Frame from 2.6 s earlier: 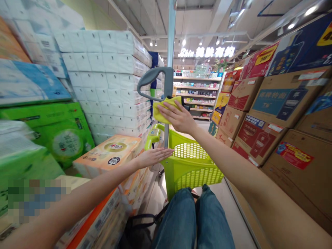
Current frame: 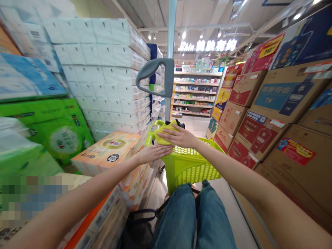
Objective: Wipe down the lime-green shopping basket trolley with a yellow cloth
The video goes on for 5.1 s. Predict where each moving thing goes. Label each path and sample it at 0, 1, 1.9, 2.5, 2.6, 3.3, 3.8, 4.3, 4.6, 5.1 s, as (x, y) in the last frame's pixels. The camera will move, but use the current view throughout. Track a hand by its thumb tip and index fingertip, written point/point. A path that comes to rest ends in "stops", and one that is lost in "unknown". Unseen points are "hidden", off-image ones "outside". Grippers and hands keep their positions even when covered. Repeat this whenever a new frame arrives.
yellow cloth: (166, 133) (166, 122) (166, 112) (167, 108) (181, 103) (183, 156) (183, 157) (197, 151) (193, 161) (178, 162)
left hand: (160, 152)/(171, 152) (159, 152)/(171, 152) (159, 152)/(172, 153) (159, 151)/(172, 153) (159, 152)/(171, 153) (174, 163)/(175, 151) (174, 162)/(175, 153) (173, 162)/(175, 149) (168, 170)/(172, 152) (163, 173)/(167, 156)
right hand: (171, 140)/(159, 138) (170, 132)/(159, 128) (171, 122)/(158, 119) (173, 117)/(161, 114) (186, 115)/(176, 106) (183, 161)/(181, 150) (184, 162)/(180, 152) (197, 154)/(196, 146) (190, 167)/(183, 156) (174, 171)/(168, 156)

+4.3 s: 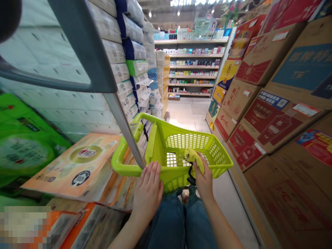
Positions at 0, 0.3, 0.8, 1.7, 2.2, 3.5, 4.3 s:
yellow cloth: (195, 160) (190, 170) (168, 178) (191, 172) (170, 176) (182, 177) (188, 180)
left hand: (161, 181)/(163, 162) (155, 193)/(158, 170) (148, 200)/(151, 176) (140, 202)/(142, 176) (141, 202)/(141, 176) (136, 196)/(140, 175) (146, 196)/(151, 176)
right hand: (194, 165)/(193, 153) (186, 179)/(177, 164) (164, 191)/(155, 171) (186, 186)/(180, 166) (172, 190)/(163, 169) (180, 188)/(172, 169) (186, 191)/(178, 172)

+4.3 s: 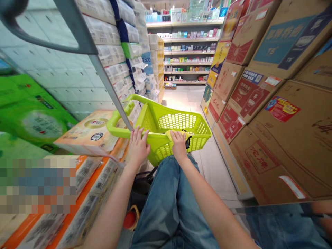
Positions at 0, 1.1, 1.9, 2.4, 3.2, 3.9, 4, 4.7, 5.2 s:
yellow cloth: (177, 136) (188, 136) (193, 136) (175, 133) (175, 134) (171, 134) (174, 134) (170, 133) (194, 137)
left hand: (146, 143)/(149, 131) (150, 139)/(154, 127) (151, 138)/(156, 126) (155, 139)/(158, 126) (157, 139)/(160, 126) stops
right hand: (176, 143)/(170, 131) (186, 146)/(182, 132) (190, 145)/(186, 131) (174, 143)/(169, 129) (174, 145)/(169, 129) (167, 142)/(163, 128) (172, 144)/(167, 129) (167, 144)/(163, 128) (191, 147)/(186, 132)

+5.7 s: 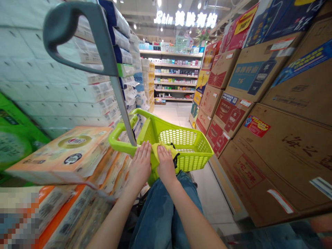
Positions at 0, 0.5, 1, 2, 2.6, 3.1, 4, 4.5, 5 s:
yellow cloth: (164, 151) (182, 154) (177, 152) (184, 154) (178, 153) (163, 152) (165, 152) (179, 154) (178, 153)
right hand: (162, 164)/(156, 147) (177, 164)/(174, 148) (176, 165)/(170, 149) (180, 164)/(176, 149) (177, 165)/(172, 149) (159, 163)/(155, 147) (163, 164)/(158, 147) (173, 163)/(170, 148) (177, 165)/(171, 149)

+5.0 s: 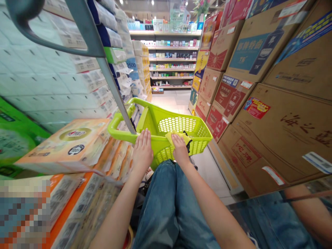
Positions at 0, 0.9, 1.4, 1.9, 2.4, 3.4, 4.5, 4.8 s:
yellow cloth: (178, 139) (178, 139) (162, 138) (186, 140) (166, 139) (181, 140) (175, 140) (166, 139)
right hand: (178, 150)/(171, 135) (177, 150)/(171, 135) (159, 147)/(155, 133) (184, 150)/(179, 136) (164, 151)/(158, 134) (180, 151)/(174, 136) (171, 150)/(167, 134) (164, 150)/(158, 134)

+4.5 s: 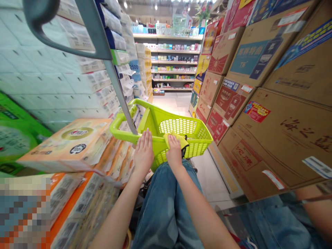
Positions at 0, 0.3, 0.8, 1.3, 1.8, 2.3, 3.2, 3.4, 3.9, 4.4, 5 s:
yellow cloth: (175, 141) (167, 140) (178, 142) (180, 141) (163, 139) (186, 142) (182, 142) (163, 139) (187, 142) (169, 140) (163, 138)
right hand: (171, 151)/(168, 136) (164, 151)/(159, 135) (173, 151)/(170, 135) (179, 152)/(173, 137) (158, 149)/(154, 134) (181, 151)/(178, 136) (176, 150)/(174, 135) (159, 149)/(154, 134) (183, 151)/(178, 136) (169, 151)/(163, 135) (159, 149)/(154, 134)

